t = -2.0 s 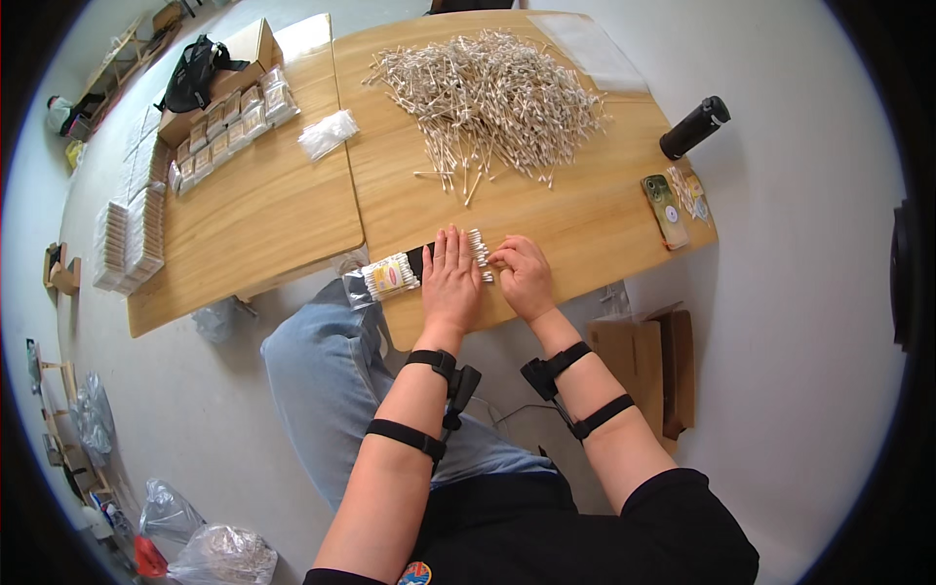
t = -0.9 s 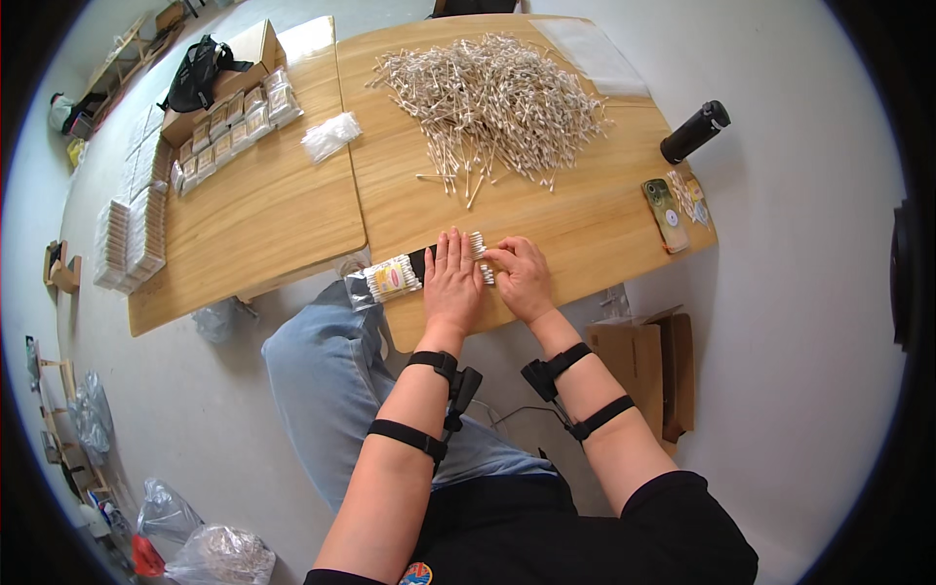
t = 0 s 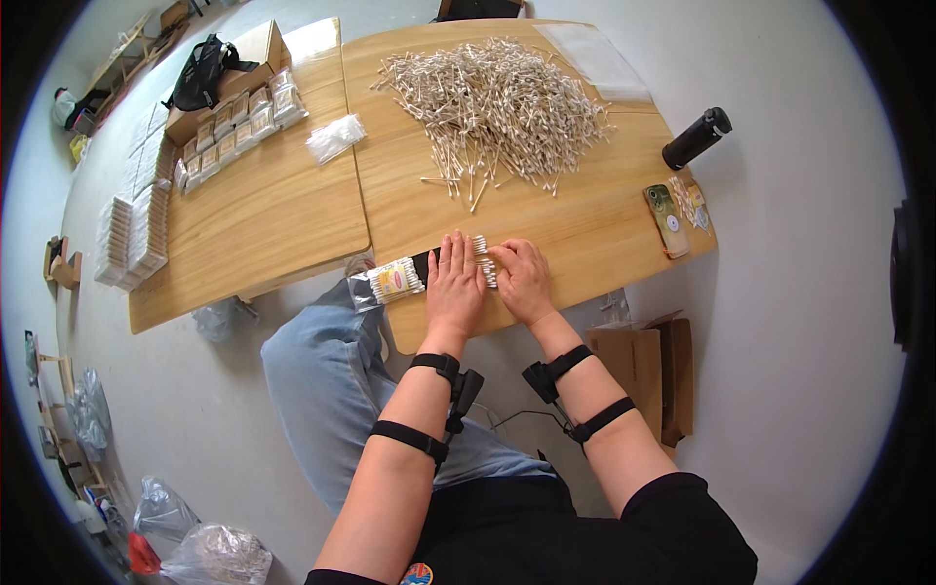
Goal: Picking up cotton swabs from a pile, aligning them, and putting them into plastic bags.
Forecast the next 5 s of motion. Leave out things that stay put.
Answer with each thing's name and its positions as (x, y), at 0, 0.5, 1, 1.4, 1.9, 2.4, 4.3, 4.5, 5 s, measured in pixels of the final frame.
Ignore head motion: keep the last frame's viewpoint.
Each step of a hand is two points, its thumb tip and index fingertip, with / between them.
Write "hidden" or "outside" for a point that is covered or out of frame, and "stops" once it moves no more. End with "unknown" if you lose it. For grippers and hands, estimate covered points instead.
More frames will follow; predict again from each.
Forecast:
small bunch of cotton swabs: (478, 244) (477, 242) (492, 214) stops
right hand: (503, 268)/(493, 255) (480, 245)/(478, 236) (505, 236)/(505, 219) (487, 287)/(486, 253) (485, 286)/(484, 250) stops

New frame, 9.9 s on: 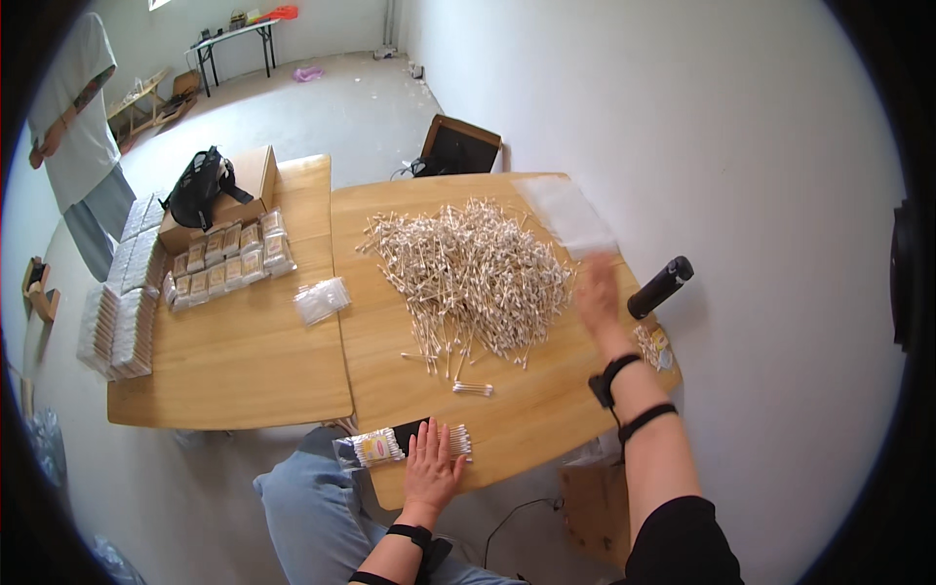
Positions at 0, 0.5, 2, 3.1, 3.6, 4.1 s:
right hand: (583, 285)/(593, 258) (487, 427)/(501, 398) (472, 452)/(474, 424) (463, 452)/(468, 413) (488, 443)/(478, 442) (489, 444)/(476, 440)

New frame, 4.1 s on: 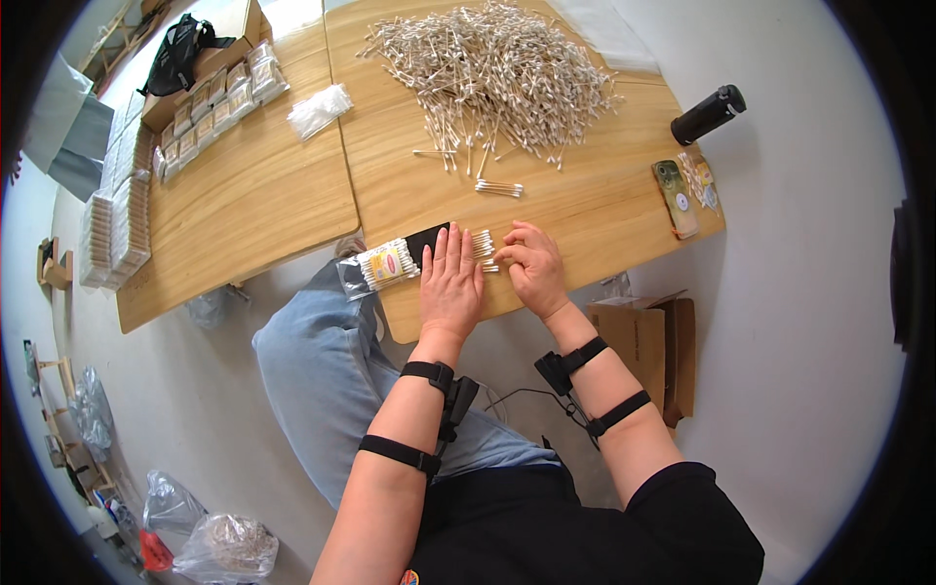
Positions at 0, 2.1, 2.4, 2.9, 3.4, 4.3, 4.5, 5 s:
clear plastic swab bag with yellow label: (379, 265) (379, 265) (379, 265) (379, 265) (389, 261) (394, 263) (392, 263) (398, 257)
aligned row of cotton swabs: (480, 249) (483, 251) (481, 250) (475, 246) (452, 252) (419, 254) stops
right hand: (519, 261)/(503, 256) (510, 254)/(495, 236) (498, 260)/(490, 228) (485, 269)/(481, 231) (474, 265)/(468, 226) (427, 268)/(422, 226) (440, 271)/(442, 218) (428, 278)/(435, 222)

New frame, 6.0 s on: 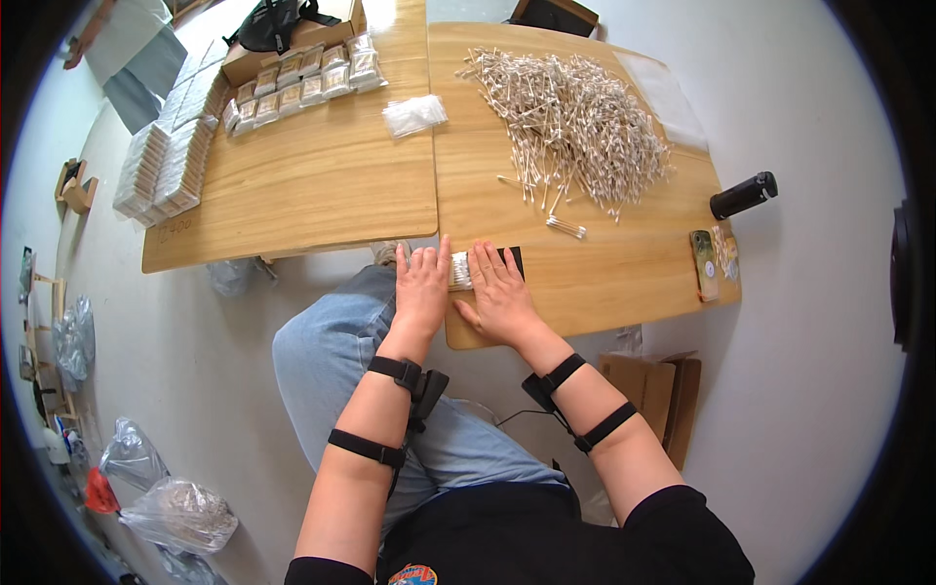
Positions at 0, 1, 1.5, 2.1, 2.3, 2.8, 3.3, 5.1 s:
clear plastic swab bag with yellow label: (453, 269) (450, 270) (451, 269) (407, 264) (417, 260) (523, 332) (543, 379) (529, 293)
left hand: (440, 274)/(443, 235) (439, 269)/(443, 234) (436, 272)/(440, 236) (399, 269)/(393, 236) (414, 271)/(405, 230) (529, 345)/(541, 304) (544, 405)/(554, 396) (522, 288)/(528, 286)
right hand: (458, 302)/(475, 251) (448, 301)/(467, 249) (445, 300)/(462, 250) (407, 295)/(418, 246) (419, 289)/(432, 241) (526, 347)/(534, 341) (566, 382)/(574, 377) (534, 290)/(537, 292)

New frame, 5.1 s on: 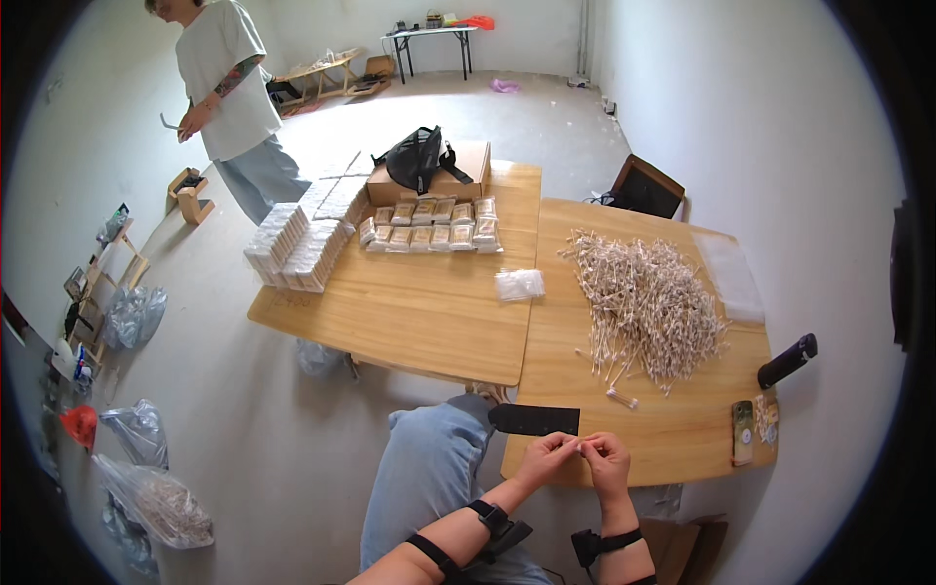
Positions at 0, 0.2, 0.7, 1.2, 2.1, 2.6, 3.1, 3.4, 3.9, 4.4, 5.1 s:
clear plastic swab bag with yellow label: (579, 448) (579, 449) (580, 449) (578, 452) (580, 470) (580, 482) (586, 487) (589, 487) (590, 481) (590, 498) (591, 491)
left hand: (575, 442)/(580, 442) (575, 443)/(579, 444) (577, 443)/(579, 443) (573, 442)/(579, 444) (579, 451)/(581, 452) (577, 460)/(576, 461) (588, 470)/(586, 471) (591, 473)/(588, 474) (583, 470)/(583, 468) (582, 498)/(575, 491) (576, 489)/(566, 482)
right hand: (584, 445)/(586, 447) (583, 445)/(586, 448) (584, 443)/(587, 444) (588, 444)/(588, 449) (599, 464)/(603, 465) (602, 476)/(604, 477) (588, 476)/(592, 476) (598, 476)/(593, 473) (610, 478)/(617, 479) (594, 496)/(601, 494) (596, 491)/(602, 486)

